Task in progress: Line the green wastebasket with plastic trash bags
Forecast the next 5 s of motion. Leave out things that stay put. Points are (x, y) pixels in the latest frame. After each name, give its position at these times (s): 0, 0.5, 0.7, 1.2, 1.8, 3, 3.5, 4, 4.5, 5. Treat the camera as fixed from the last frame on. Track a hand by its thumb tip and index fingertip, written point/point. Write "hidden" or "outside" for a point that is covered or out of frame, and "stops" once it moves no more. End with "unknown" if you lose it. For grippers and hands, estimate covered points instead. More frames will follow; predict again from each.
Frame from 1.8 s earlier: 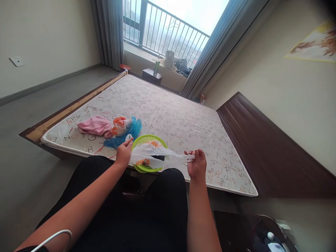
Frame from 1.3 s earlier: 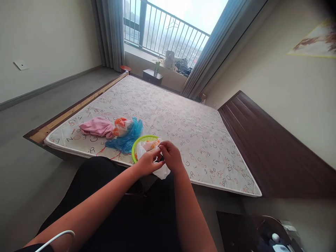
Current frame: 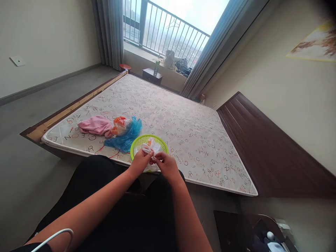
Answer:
green plastic wastebasket: (149, 152) (149, 152) (149, 152) (149, 152) (149, 152) (146, 161) (144, 158) (153, 156) (156, 154) (156, 154)
translucent white trash bag: (150, 153) (149, 153) (149, 154) (148, 156) (152, 149) (153, 149) (134, 129) (138, 134) stops
left hand: (155, 152)/(152, 152) (157, 160)/(157, 160) (156, 162)/(158, 164) (155, 163)/(159, 164) (137, 149)/(139, 153) (140, 156)/(135, 145) (139, 155)/(139, 146) (143, 154)/(144, 147) (104, 137)/(104, 136) (94, 129)/(95, 128)
right hand: (155, 159)/(155, 158) (156, 161)/(152, 152) (154, 160)/(151, 159) (157, 160)/(152, 158) (180, 149)/(179, 153) (157, 142)/(158, 142) (143, 129)/(145, 128) (170, 179)/(170, 174) (173, 190)/(172, 184) (175, 185)/(173, 182)

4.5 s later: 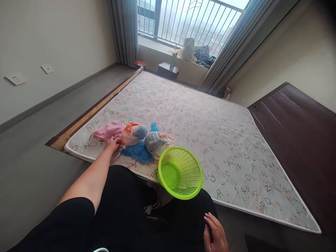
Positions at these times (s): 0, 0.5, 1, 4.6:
green plastic wastebasket: (180, 172) (180, 172) (180, 172) (181, 193)
pink towel: (109, 132) (113, 133) (140, 94) hidden
left hand: (121, 144)/(121, 143) (112, 137)/(112, 136) (121, 102)/(128, 95) (164, 197)/(164, 183)
right hand: (206, 227)/(203, 217) (208, 219)/(204, 213) (210, 222)/(205, 215) unknown

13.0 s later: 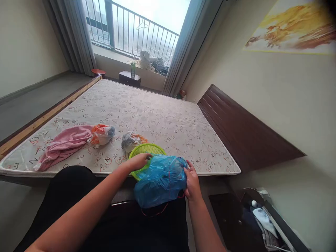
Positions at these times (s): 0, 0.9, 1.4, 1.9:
blue plastic trash bag: (161, 180) (154, 167) (147, 166) (147, 169)
right hand: (183, 167)/(186, 160) (170, 164)/(168, 162) (179, 167)/(176, 168) (169, 165)/(169, 168)

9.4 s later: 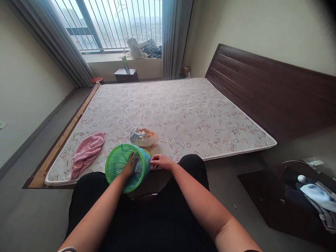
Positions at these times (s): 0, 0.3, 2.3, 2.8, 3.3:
green plastic wastebasket: (128, 167) (128, 167) (152, 156) (153, 155) (150, 159)
blue plastic trash bag: (130, 166) (130, 166) (152, 157) (153, 157) (149, 160)
left hand: (136, 160)/(136, 153) (137, 160)/(135, 152) (134, 153)/(135, 157) stops

